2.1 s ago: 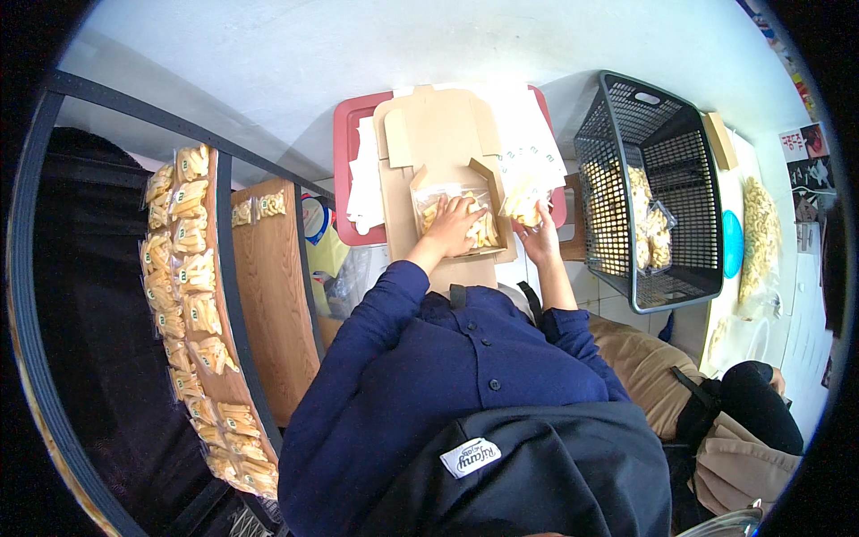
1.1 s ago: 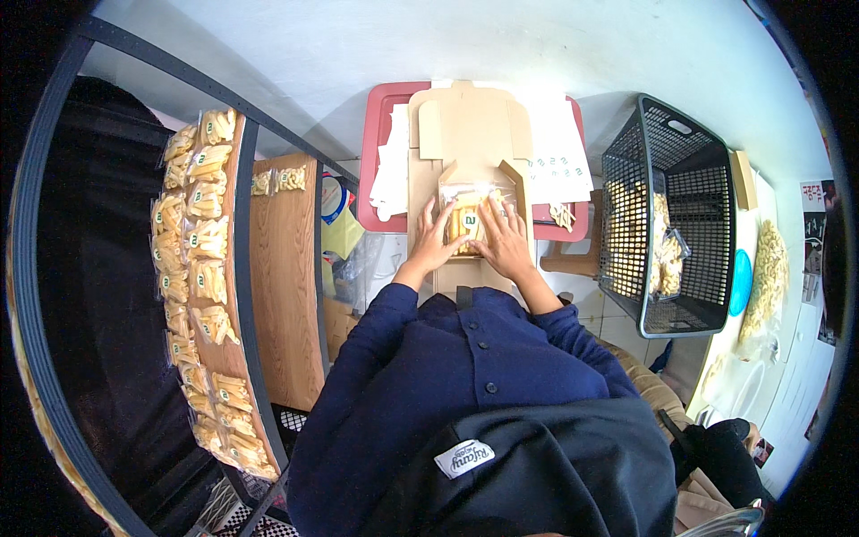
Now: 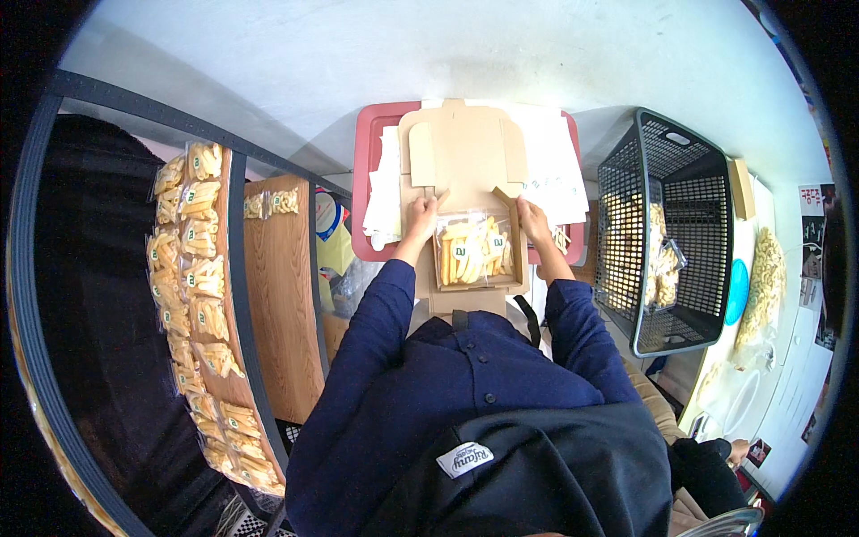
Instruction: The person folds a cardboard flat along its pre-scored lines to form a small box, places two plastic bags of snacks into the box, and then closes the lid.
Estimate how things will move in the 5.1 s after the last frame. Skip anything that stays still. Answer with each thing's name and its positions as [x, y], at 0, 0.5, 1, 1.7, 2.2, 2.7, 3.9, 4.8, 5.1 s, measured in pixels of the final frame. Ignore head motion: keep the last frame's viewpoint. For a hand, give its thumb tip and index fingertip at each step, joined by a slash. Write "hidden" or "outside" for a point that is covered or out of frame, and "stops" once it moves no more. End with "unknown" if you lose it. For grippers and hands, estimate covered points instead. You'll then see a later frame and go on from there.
brown cardboard box: [476, 242] [471, 250] [471, 250] [470, 252] [471, 264] [471, 269] [494, 366] [503, 356] [502, 357]
clear plastic bag of yellow snack sticks: [459, 252] [457, 273] [454, 271] [450, 272] [450, 275] [450, 287] hidden hidden hidden
clear plastic bag of yellow snack sticks: [494, 250] [493, 269] [490, 268] [488, 272] [489, 276] [488, 291] hidden hidden hidden
left hand: [433, 196]/[431, 207] [443, 223]/[432, 216] [426, 228]/[430, 223] [419, 222]/[410, 226] [427, 253]/[423, 243] [436, 264]/[426, 234] [458, 367]/[442, 323] [473, 358]/[454, 329] [472, 358]/[453, 330]
right hand: [515, 198]/[514, 199] [508, 218]/[508, 216] [510, 223]/[531, 212] [519, 227]/[526, 215] [513, 251]/[518, 231] [503, 268]/[519, 237] [508, 405]/[542, 352] [515, 389]/[543, 341] [513, 390]/[541, 343]

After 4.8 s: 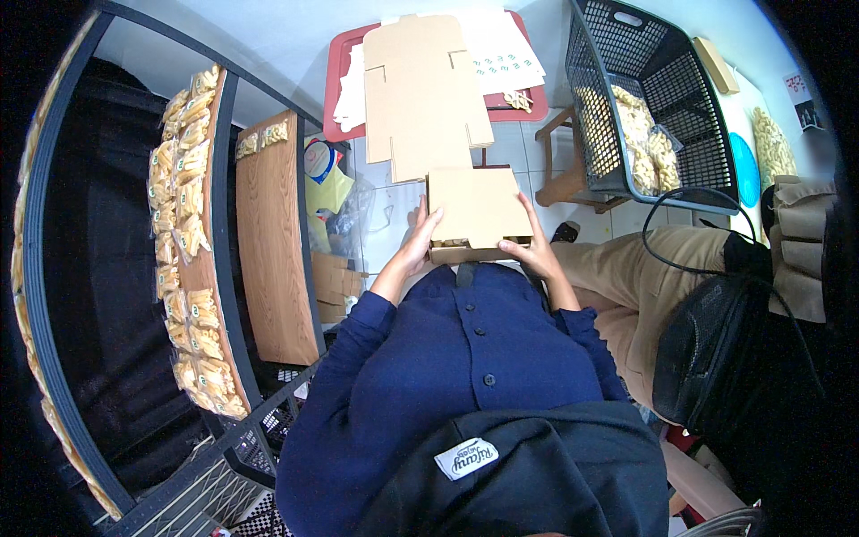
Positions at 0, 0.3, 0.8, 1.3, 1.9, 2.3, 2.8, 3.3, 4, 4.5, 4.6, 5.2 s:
brown cardboard box: [476, 212] [476, 214] [470, 206] [468, 207] [461, 204] [462, 203] [472, 202] [477, 208] [470, 215] stops
left hand: [438, 208]/[424, 197] [438, 209]/[423, 200] [431, 225]/[415, 190] [458, 253]/[416, 191] [448, 242]/[408, 198] [450, 241]/[408, 198] [456, 239]/[420, 197] [462, 245]/[430, 199] [466, 247]/[447, 224] [438, 229]/[421, 202] [438, 229]/[422, 201] [448, 237]/[426, 202]
right hand: [495, 245]/[521, 194] [493, 249]/[519, 195] [487, 257]/[513, 191] [484, 261]/[489, 215] [469, 266]/[476, 217] [470, 263]/[475, 218] [480, 255]/[488, 217] [487, 250]/[493, 219] [485, 251]/[487, 223] [485, 251]/[482, 226] stops

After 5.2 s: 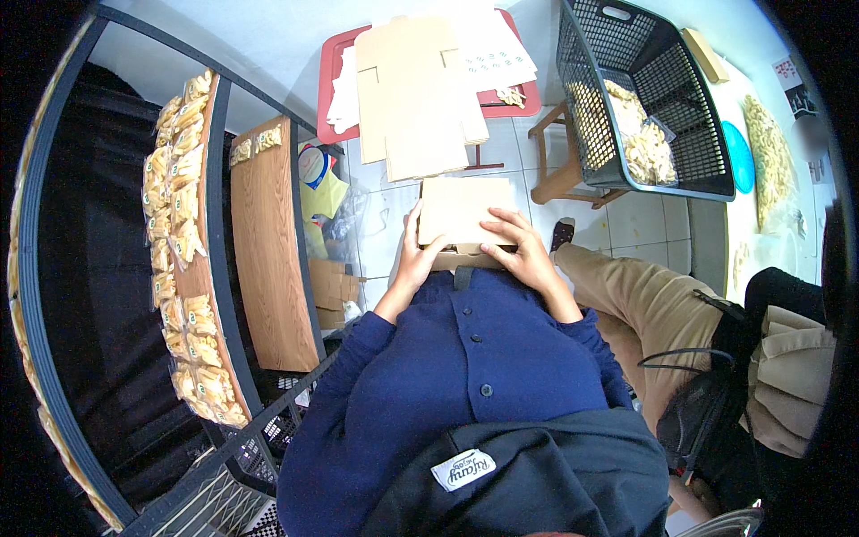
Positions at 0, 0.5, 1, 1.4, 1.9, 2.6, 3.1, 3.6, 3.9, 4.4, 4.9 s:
brown cardboard box: [467, 217] [472, 218] [473, 216] [476, 214] [478, 220] [475, 231] [483, 201] [483, 180] [474, 175] [468, 222] [476, 223]
left hand: [447, 234]/[423, 200] [451, 241]/[428, 198] [449, 241]/[430, 199] [450, 243]/[432, 197] [457, 244]/[435, 203] [450, 242]/[434, 216] [443, 231]/[422, 212] [455, 219]/[442, 200] [465, 218]/[448, 198] [431, 241]/[424, 202] [445, 228]/[432, 201]
right hand: [483, 249]/[485, 226] [486, 246]/[490, 224] [485, 246]/[494, 225] [485, 246]/[496, 225] [485, 253]/[494, 230] [494, 261]/[483, 245] [501, 236]/[521, 201] [488, 228]/[512, 196] [476, 230]/[502, 197] [512, 185]/[513, 147] [523, 183]/[527, 162]

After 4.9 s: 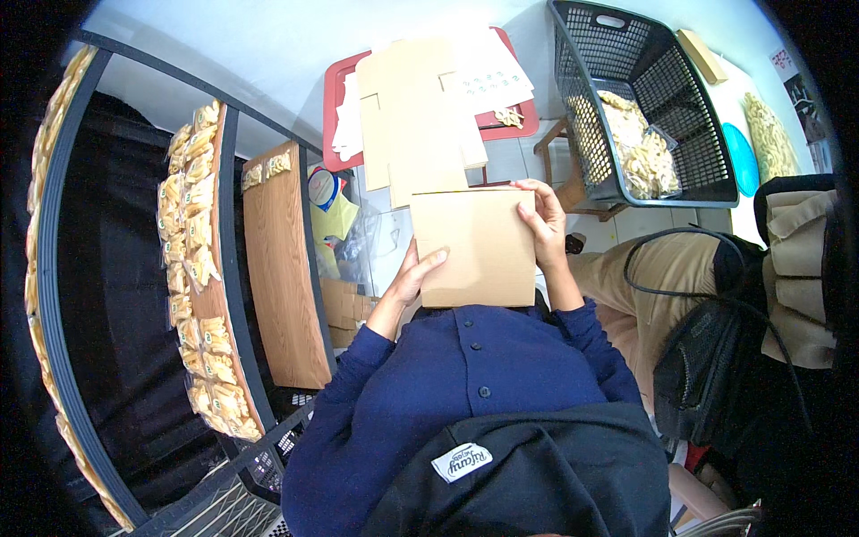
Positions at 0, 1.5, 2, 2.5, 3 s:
brown cardboard box: [474, 248] [449, 263] [398, 277] [349, 313] [326, 385]
left hand: [444, 255]/[433, 227] [429, 265]/[407, 240] [386, 287]/[356, 271] [342, 348]/[319, 326] [347, 411]/[330, 410]
right hand: [518, 208]/[521, 187] [462, 263]/[483, 201] [407, 276]/[412, 222] [358, 317]/[332, 262] [327, 386]/[286, 360]

